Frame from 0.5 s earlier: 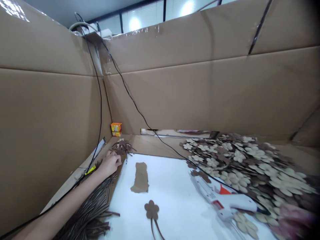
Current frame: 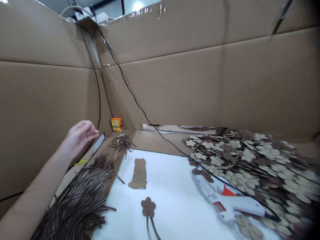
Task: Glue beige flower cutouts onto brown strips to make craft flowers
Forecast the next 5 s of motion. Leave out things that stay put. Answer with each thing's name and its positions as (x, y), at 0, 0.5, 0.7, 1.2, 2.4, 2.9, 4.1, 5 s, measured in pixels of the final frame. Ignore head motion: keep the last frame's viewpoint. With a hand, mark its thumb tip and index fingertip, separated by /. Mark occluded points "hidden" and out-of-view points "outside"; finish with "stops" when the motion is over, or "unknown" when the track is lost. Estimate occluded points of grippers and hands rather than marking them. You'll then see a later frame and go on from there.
white hot glue gun: (226, 202) (226, 202) (226, 202) (228, 190) (255, 188) (191, 179) (178, 188) (177, 186)
beige flower cutout: (249, 228) (249, 228) (249, 228) (249, 228) (249, 228) (249, 228) (157, 183) (157, 183)
left hand: (92, 126)/(92, 128) (117, 167)/(116, 169) (118, 178)/(120, 181) (138, 181)/(132, 189) (158, 196)/(163, 190) (149, 196)/(160, 183) (149, 196)/(159, 187) (149, 195)/(159, 188)

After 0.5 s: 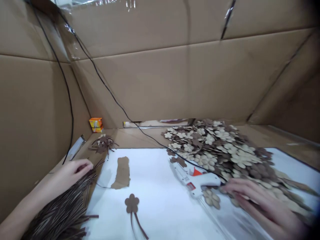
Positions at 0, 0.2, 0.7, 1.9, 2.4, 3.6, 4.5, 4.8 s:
white hot glue gun: (194, 180) (194, 180) (196, 171) (213, 167) (168, 168) (158, 179) stops
beige flower cutout: (211, 198) (211, 198) (211, 198) (211, 198) (211, 198) (141, 177) stops
left hand: (97, 170)/(98, 172) (100, 181)/(103, 184) (121, 180)/(116, 190) (142, 189)/(146, 182) (134, 192)/(143, 177) (134, 191)/(142, 181) stops
right hand: (236, 195)/(221, 189) (226, 191)/(211, 179) (207, 173)/(196, 164) (207, 172)/(204, 171) (174, 174)/(174, 176) (169, 180)/(166, 179) stops

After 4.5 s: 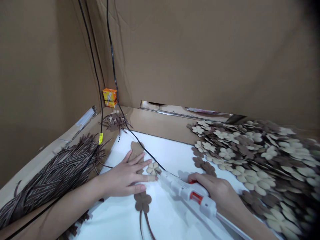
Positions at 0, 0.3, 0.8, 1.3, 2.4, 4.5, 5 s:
white hot glue gun: (190, 193) (190, 192) (190, 190) (183, 165) hidden (228, 180) (228, 180)
beige flower cutout: (154, 169) (153, 169) (154, 170) (154, 170) (161, 160) (153, 173) (153, 173)
left hand: (146, 189)/(157, 179) (146, 189)/(157, 179) (147, 189)/(158, 179) (146, 190)/(158, 180) (164, 182)/(169, 169) (143, 192)/(156, 184) (132, 173)/(140, 165)
right hand: (194, 187)/(190, 185) (194, 187)/(190, 185) (197, 188)/(191, 184) (190, 172)/(190, 172) unknown

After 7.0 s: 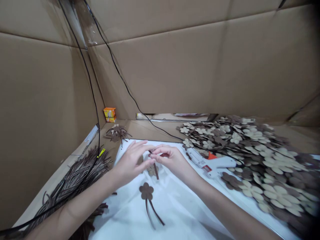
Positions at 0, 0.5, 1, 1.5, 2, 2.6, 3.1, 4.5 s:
left hand: (151, 159)/(155, 151) (154, 156)/(152, 164) (155, 159)/(153, 166) (157, 164)/(156, 171) (157, 165)/(157, 170) (155, 160)/(154, 166) (158, 163)/(156, 166) (158, 158)/(159, 165)
right hand: (150, 156)/(151, 160) (150, 152)/(152, 159) (153, 154)/(151, 158) (149, 157)/(149, 158) (149, 156)/(150, 156) (149, 157)/(148, 154) (150, 157)/(150, 154) (153, 155)/(155, 150)

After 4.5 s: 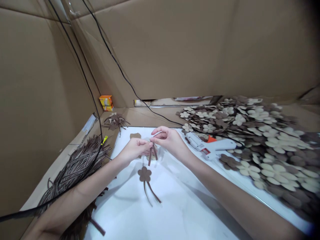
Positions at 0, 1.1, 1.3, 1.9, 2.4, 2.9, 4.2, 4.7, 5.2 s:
beige flower cutout: (151, 154) (151, 154) (151, 154) (151, 154) (148, 158) (152, 152) (156, 162) stops
thin brown strip: (152, 149) (151, 149) (148, 149) (150, 145) (145, 155) (150, 153) (155, 159) stops
left hand: (155, 143)/(157, 149) (155, 147)/(154, 149) (153, 142)/(152, 146) (152, 144)/(146, 149) (146, 156)/(144, 155) (151, 156)/(147, 158) (156, 161)/(153, 163) (158, 161)/(152, 163) (154, 160)/(149, 163)
right hand: (150, 140)/(153, 135) (149, 140)/(153, 136) (149, 138)/(153, 135) (153, 142)/(155, 138) (152, 157)/(149, 152) (155, 152)/(154, 156) (157, 156)/(157, 162) (158, 158)/(159, 165) (158, 158)/(160, 165)

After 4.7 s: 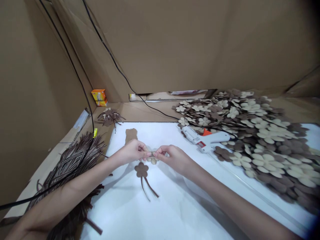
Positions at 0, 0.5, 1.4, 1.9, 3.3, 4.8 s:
left hand: (155, 156)/(149, 158) (152, 155)/(146, 159) (150, 155)/(145, 159) (149, 155)/(145, 158) (146, 153)/(145, 156) (143, 150)/(143, 150)
right hand: (155, 153)/(156, 160) (155, 153)/(157, 160) (156, 154)/(158, 160) (156, 155)/(157, 160) (157, 151)/(157, 153) (165, 159)/(153, 153)

